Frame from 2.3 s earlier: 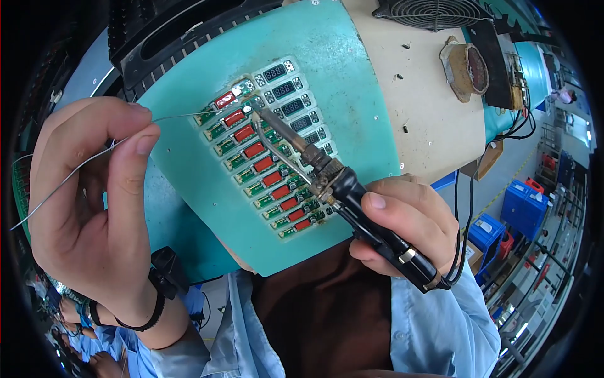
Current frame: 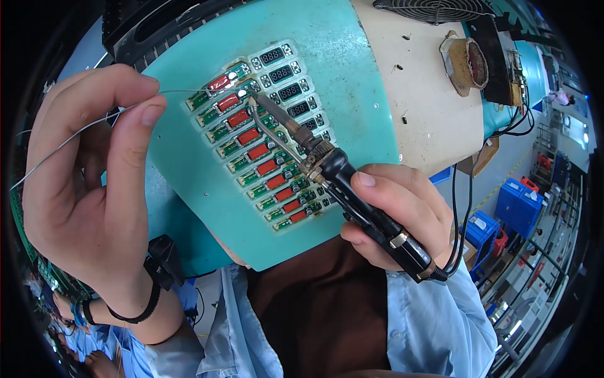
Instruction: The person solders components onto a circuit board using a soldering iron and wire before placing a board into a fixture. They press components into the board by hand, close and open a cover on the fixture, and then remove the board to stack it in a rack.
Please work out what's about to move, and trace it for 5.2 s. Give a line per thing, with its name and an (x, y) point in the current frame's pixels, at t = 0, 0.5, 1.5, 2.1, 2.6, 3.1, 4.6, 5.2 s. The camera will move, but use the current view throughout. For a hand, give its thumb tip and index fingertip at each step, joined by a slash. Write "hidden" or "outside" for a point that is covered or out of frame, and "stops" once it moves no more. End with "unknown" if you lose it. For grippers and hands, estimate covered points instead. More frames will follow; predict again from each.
black-handled soldering iron: (337, 168) (335, 169) (340, 182) (341, 181) (348, 199) (346, 195) hidden (350, 207)
thin silver solder wire: (109, 116) (112, 113) (125, 139) (125, 136) (135, 156) (145, 153) (160, 171) (155, 172)
left hand: (129, 109)/(128, 84) (132, 107)/(130, 81) (147, 125)/(146, 103) (146, 123)/(145, 103) (146, 146)/(146, 126) (159, 143)/(160, 123) (188, 152)/(190, 141) (178, 155)/(177, 141)
right hand: (339, 236)/(357, 178) (336, 235)/(352, 175) (342, 247)/(355, 191) (341, 247)/(357, 190) (350, 253)/(364, 210) (347, 248)/(360, 207) unknown

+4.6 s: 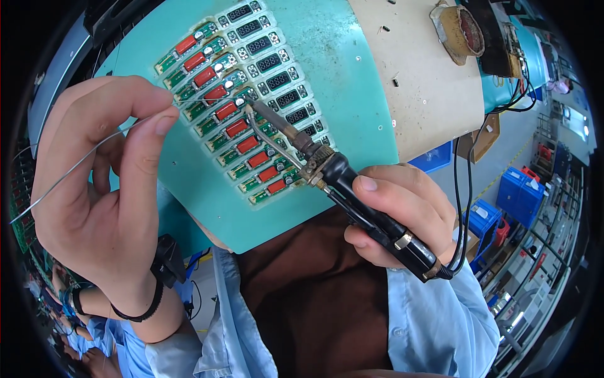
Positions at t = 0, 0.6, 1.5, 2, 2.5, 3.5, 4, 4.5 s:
black-handled soldering iron: hidden (335, 173) (345, 187) (341, 185) (345, 188) (347, 199) (346, 197) (350, 195)
thin silver solder wire: (117, 133) (114, 136) (127, 153) (133, 151) (129, 157) (149, 169) (141, 168) (144, 160)
left hand: (148, 113)/(147, 99) (138, 118)/(136, 102) (161, 131)/(160, 117) (169, 128)/(169, 114) (164, 132)/(164, 119) (187, 145)/(192, 134) (183, 140)/(186, 131) (193, 134)/(196, 124)

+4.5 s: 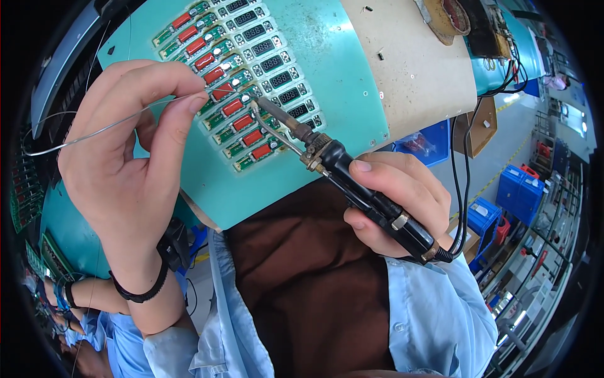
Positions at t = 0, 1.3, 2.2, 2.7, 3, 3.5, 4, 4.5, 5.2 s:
black-handled soldering iron: (336, 158) (340, 176) (345, 177) (349, 181) (338, 176) (339, 178) (372, 166) (471, 80) (412, 77)
thin silver solder wire: (135, 114) (147, 132) (145, 135) (148, 134) (148, 130) (155, 127) (130, 152) (133, 201) (135, 262)
left hand: (182, 94)/(185, 83) (189, 113)/(195, 101) (187, 115)/(193, 103) (191, 117)/(193, 104) (194, 111)/(196, 99) (199, 107)/(206, 95) (173, 123)/(172, 111) (180, 161)/(175, 156) (167, 213)/(158, 213)
right hand: (341, 218)/(357, 163) (342, 232)/(359, 180) (344, 234)/(365, 183) (349, 238)/(369, 190) (340, 237)/(358, 184) (338, 237)/(358, 185) (365, 221)/(387, 178) (453, 86)/(470, 71) (394, 128)/(405, 116)

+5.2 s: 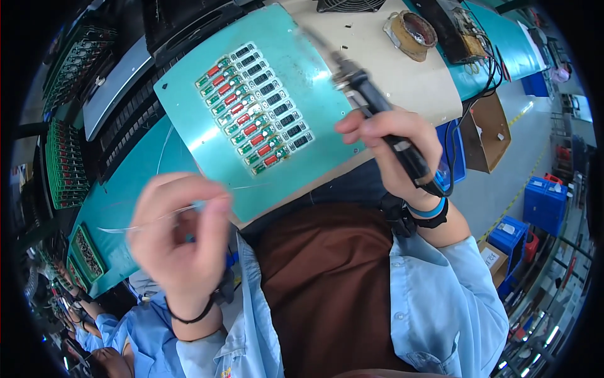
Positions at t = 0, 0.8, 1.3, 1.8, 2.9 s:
black-handled soldering iron: (364, 92) (337, 145) (329, 176) hidden (320, 175)
thin silver solder wire: (175, 212) (175, 187) (177, 161) stops
left hand: (203, 185)/(198, 181) (202, 175)/(192, 165) (192, 151)/(188, 141) (196, 153)/(189, 141) (198, 149)/(191, 139)
right hand: (362, 132)/(361, 120) (343, 206)/(342, 176) (335, 231)/(338, 183) unknown

